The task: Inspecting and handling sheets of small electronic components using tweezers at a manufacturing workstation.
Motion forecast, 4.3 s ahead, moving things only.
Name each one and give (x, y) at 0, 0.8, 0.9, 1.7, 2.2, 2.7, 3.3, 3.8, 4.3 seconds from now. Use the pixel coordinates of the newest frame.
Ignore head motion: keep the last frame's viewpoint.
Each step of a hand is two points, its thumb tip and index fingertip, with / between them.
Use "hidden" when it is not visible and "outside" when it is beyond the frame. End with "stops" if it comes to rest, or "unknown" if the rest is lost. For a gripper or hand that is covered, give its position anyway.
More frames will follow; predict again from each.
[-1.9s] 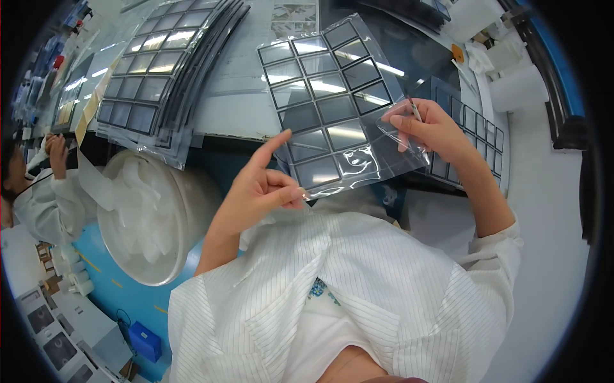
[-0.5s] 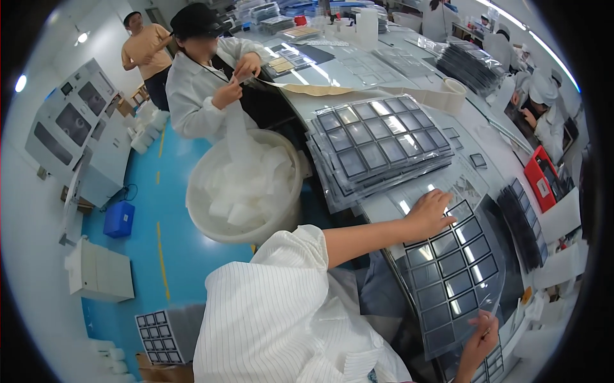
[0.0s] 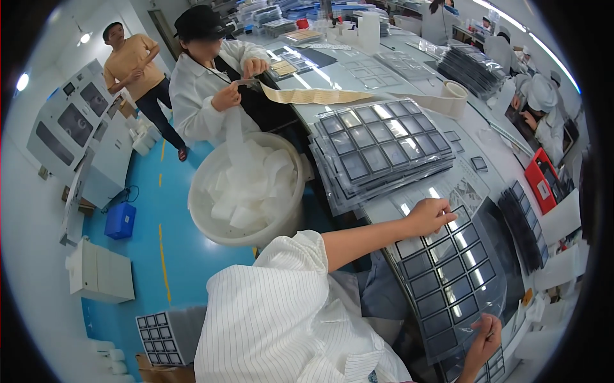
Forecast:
clear plastic sheet with black rectangular frames: (451, 281) (441, 293) (441, 296) (440, 299) (440, 299) (441, 300) (437, 302) stops
left hand: (453, 218)/(444, 221) (429, 236)/(421, 238) (429, 238)/(421, 239) (426, 242)/(422, 243) (426, 247)/(421, 246) (421, 256)/(414, 255) stops
right hand: (492, 317)/(485, 317) (491, 316)/(479, 324) (488, 317)/(476, 325) (485, 317)/(473, 324) stops

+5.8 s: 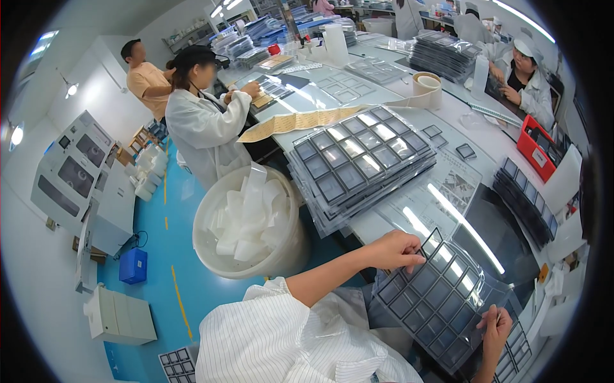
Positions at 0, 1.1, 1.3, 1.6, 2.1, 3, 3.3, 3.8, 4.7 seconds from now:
clear plastic sheet with black rectangular frames: (439, 300) (447, 305) (447, 305) (446, 307) (447, 305) (448, 304) (448, 306) (446, 321) (452, 327)
small metal tweezers: hidden (513, 331) (513, 331) (513, 331) (513, 327) (508, 330) (512, 334) (516, 347) (520, 359)
left hand: (422, 261)/(412, 260) (426, 265)/(416, 266) (426, 266)/(416, 267) (426, 267)/(415, 268) (425, 267)/(416, 268) (427, 267)/(414, 262) (430, 265)/(426, 268) (421, 275)/(418, 282) (417, 300)/(413, 307)

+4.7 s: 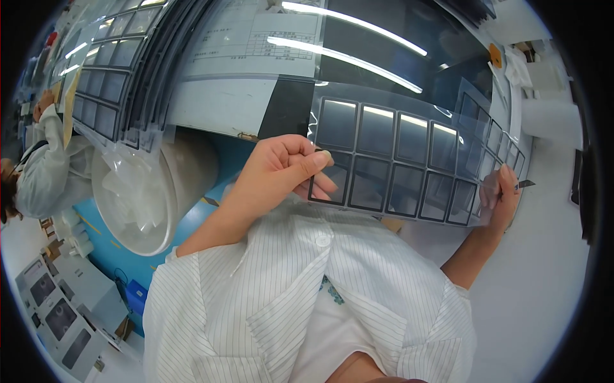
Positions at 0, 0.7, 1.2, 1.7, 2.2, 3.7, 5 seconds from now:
clear plastic sheet with black rectangular frames: (405, 163) (398, 149) (401, 145) (400, 150) (400, 152) (401, 156) (400, 159)
left hand: (324, 154)/(327, 164) (318, 142)/(320, 153) (321, 135)/(322, 147) (323, 143)/(322, 152) (323, 146)/(323, 155) (323, 148)/(326, 158) (315, 150)/(319, 157)

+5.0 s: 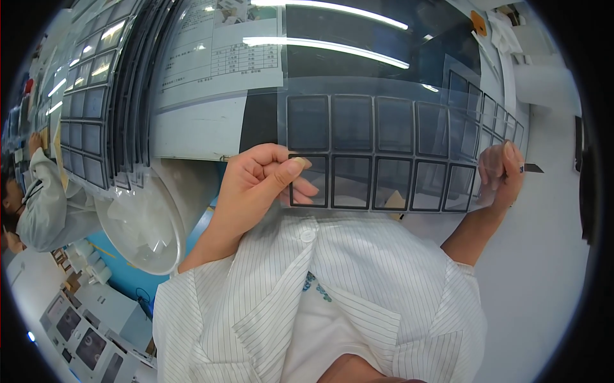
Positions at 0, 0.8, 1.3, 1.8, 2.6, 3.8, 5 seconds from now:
clear plastic sheet with black rectangular frames: (386, 155) (375, 153) (373, 152) (373, 151) (358, 133) (365, 133) (373, 139)
small metal tweezers: (531, 169) (518, 167) (515, 165) (514, 166) (501, 124) (486, 114) (506, 127)
left hand: (296, 161)/(302, 166) (268, 160)/(275, 164) (261, 158)/(268, 162) (260, 159)/(267, 162) (237, 142)/(244, 122) (243, 144)/(243, 118) (272, 154)/(269, 125)
right hand: (509, 145)/(504, 169) (494, 143)/(488, 170) (491, 142)/(488, 169) (491, 142)/(486, 170) (475, 115)/(464, 126) (464, 101)/(453, 118) (483, 114)/(470, 124)

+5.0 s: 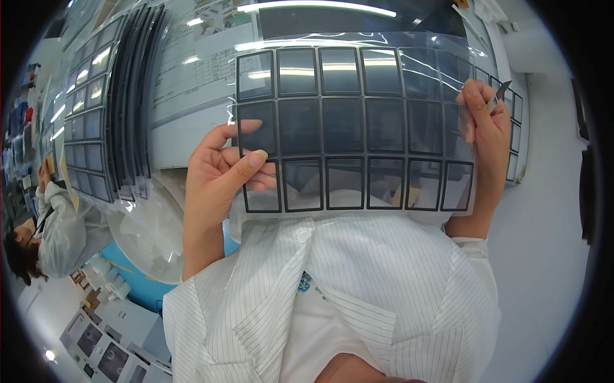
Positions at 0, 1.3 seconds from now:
small metal tweezers: (498, 96) (511, 99)
left hand: (259, 153)/(255, 127) (284, 162)/(279, 123)
right hand: (471, 85)/(460, 99) (487, 88)/(474, 97)

